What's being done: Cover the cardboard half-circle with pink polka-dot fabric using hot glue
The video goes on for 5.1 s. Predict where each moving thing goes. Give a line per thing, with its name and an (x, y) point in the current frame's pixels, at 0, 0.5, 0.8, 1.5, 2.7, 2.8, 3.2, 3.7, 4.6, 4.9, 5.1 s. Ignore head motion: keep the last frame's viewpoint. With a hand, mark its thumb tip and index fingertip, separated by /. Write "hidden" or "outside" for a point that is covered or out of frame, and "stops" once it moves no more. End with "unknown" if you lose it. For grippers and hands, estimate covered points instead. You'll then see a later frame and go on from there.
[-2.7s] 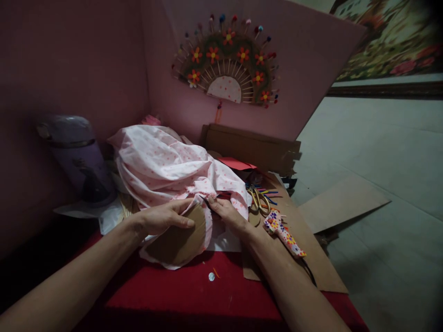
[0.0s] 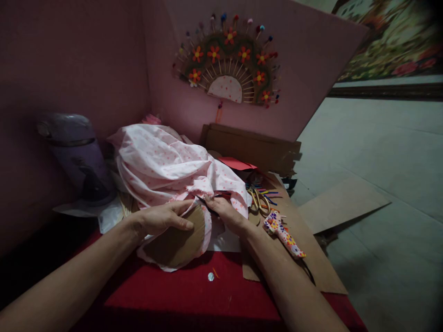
cardboard half-circle: (179, 243) (179, 244) (179, 244) (178, 244) (179, 245) (178, 245) (178, 246) (178, 246) (180, 242) (186, 223) (189, 213)
small pink polka-dot fabric piece: hidden hidden hidden hidden hidden hidden hidden hidden (207, 230) (208, 210) (208, 200)
small black thread snips: (205, 201) (205, 199) (204, 199) (204, 199) (205, 195) (205, 195) (203, 194) (205, 198) (217, 193) (237, 188) (236, 193)
left hand: (194, 228)/(204, 214) (194, 228)/(204, 214) (194, 229)/(204, 214) (193, 230)/(199, 218) (194, 231)/(204, 215) (194, 230)/(205, 215) (195, 231)/(205, 217) (194, 230)/(201, 217) (195, 227)/(201, 213) (196, 206)/(196, 195) (197, 200)/(196, 186)
right hand: (203, 194)/(200, 211) (204, 193)/(207, 209) (203, 194)/(202, 209) (202, 194)/(205, 209) (204, 189)/(207, 203) (204, 189)/(206, 205) (204, 189)/(207, 203) (204, 194)/(204, 209) (218, 189)/(210, 202) (218, 188)/(217, 190) (227, 190)/(226, 189)

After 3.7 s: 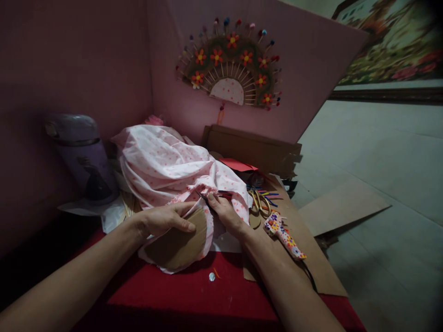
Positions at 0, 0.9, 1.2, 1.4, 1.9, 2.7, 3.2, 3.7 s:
cardboard half-circle: (180, 245) (182, 242) (188, 223) (191, 213) (204, 184) (235, 173) (255, 167) (254, 167)
large pink polka-dot cloth: (174, 167) (174, 167) (174, 167) (174, 167) (174, 167) (174, 167) (171, 165) (174, 152)
small pink polka-dot fabric piece: hidden (209, 230) (210, 210) (210, 200) (223, 178) (243, 150) (241, 196) (239, 198)
small black thread snips: (206, 198) (218, 193) (238, 189) (237, 194) (260, 188) (255, 185) (272, 184) (270, 187)
left hand: (196, 230)/(202, 218) (197, 227)/(203, 213) (198, 207)/(198, 195) (199, 200)/(197, 186) (207, 169)/(202, 154) (215, 182)/(212, 163) (206, 177)/(211, 170) (199, 150)/(201, 133)
right hand: (206, 194)/(206, 209) (220, 190)/(212, 202) (219, 188)/(218, 191) (228, 191)/(227, 190) (252, 182)/(252, 180) (238, 184)/(239, 177) (257, 177)/(257, 184) (254, 178)/(256, 184)

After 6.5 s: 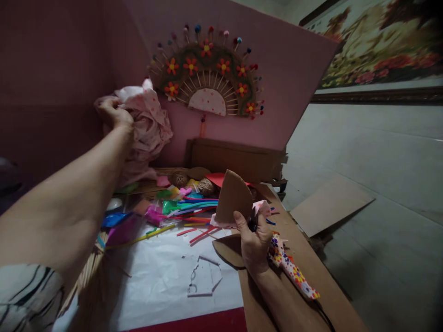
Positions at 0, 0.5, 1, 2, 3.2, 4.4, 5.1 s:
cardboard half-circle: (234, 197) (234, 198) (241, 195) (258, 190) (246, 194) (268, 187) (266, 188)
large pink polka-dot cloth: (143, 127) (144, 129) (145, 133) (146, 139) (149, 156) (144, 160) (144, 160)
small pink polka-dot fabric piece: (220, 221) (219, 223) (223, 219) (230, 211) (226, 215) (242, 205) (241, 205)
small black thread snips: (254, 219) (254, 221) (260, 217) (276, 215) (265, 214) (287, 211) (286, 210)
ball of twine: (206, 187) (206, 187) (206, 187) (206, 187) (206, 187) (205, 186) (171, 174)
left hand: (123, 111)/(130, 102) (134, 118)/(137, 113) unknown
right hand: (236, 214)/(240, 220) (236, 214)/(240, 221) (242, 209)/(246, 216) (258, 204)/(264, 199) (247, 208)/(250, 214) (270, 200)/(279, 193) (268, 200)/(274, 195)

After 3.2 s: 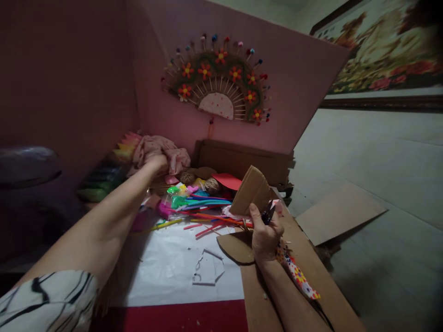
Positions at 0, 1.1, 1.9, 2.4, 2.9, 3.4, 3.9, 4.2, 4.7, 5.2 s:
cardboard half-circle: (251, 193) (272, 188) (271, 188) (265, 191) (264, 190) (257, 191) (210, 225) (193, 242) (206, 228) (212, 213)
small pink polka-dot fabric piece: (230, 212) (246, 204) (245, 204) (242, 207) (240, 206) (235, 210) (243, 217) (207, 227) (202, 222) (205, 197)
small black thread snips: (269, 213) (290, 211) (289, 211) (283, 211) (281, 210) (277, 210) (232, 248) hidden hidden hidden
ball of twine: (211, 185) (212, 184) (181, 170) (196, 174) (208, 182) (212, 187) stops
left hand: (175, 158)/(171, 154) (219, 190)/(212, 181) (183, 175)/(182, 168) (198, 177)/(195, 168) (211, 185)/(214, 176) (197, 165)/(197, 162) (197, 175)/(207, 187) (186, 188)/(202, 193) (178, 206)/(198, 225) (198, 239)/(206, 210)
right hand: (252, 206)/(254, 212) (274, 200)/(283, 194) (272, 200)/(278, 195) (268, 201)/(275, 195) (267, 201)/(277, 194) (260, 202)/(262, 197) (228, 231)/(225, 231) (223, 235)/(215, 233) (224, 229)/(220, 225) (223, 227)/(223, 223)

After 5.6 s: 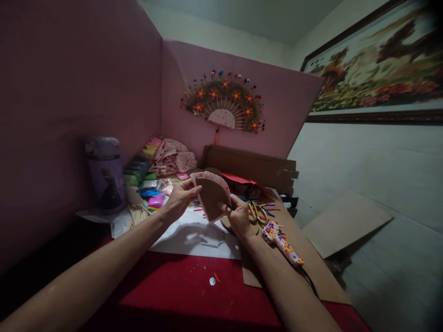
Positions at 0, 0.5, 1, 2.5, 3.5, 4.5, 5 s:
cardboard half-circle: (213, 197) (210, 199) (209, 198) hidden (162, 203) stops
small pink polka-dot fabric piece: (213, 178) (211, 182) (210, 180) hidden (199, 219) (198, 224) (199, 224)
small black thread snips: (230, 207) (228, 208) (228, 206) (226, 202) (230, 199) (219, 199) (220, 199)
left hand: (203, 187)/(205, 180) (193, 178)/(200, 181) (195, 181)/(198, 181) unknown
right hand: (220, 203)/(221, 205) (218, 204)/(221, 208) (218, 204)/(223, 209) (220, 199)/(219, 207) (234, 193)/(220, 200) (220, 197)/(220, 211) (224, 196)/(221, 210)

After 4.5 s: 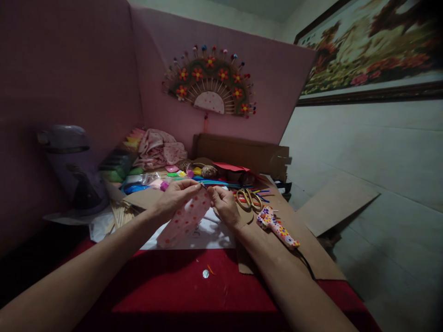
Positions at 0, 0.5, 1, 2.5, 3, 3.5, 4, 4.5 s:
small pink polka-dot fabric piece: (186, 218) (186, 218) (187, 218) (187, 220) (187, 220) (187, 220) (191, 212) (201, 204)
small black thread snips: (208, 189) (209, 189) (207, 188) (207, 189) (207, 189) (211, 191) (212, 191) (226, 185)
left hand: (205, 187)/(203, 192) (204, 185)/(203, 189) (205, 187)/(205, 190) (207, 189)/(205, 192) (205, 189)/(203, 194) (205, 189)/(203, 192) (193, 179)/(191, 179) (203, 196)/(197, 195)
right hand: (209, 187)/(210, 202) (212, 185)/(211, 201) (208, 189)/(206, 196) (208, 188)/(210, 201) (208, 190)/(208, 201) (214, 185)/(210, 197) (200, 198)/(206, 198) (213, 187)/(217, 187)

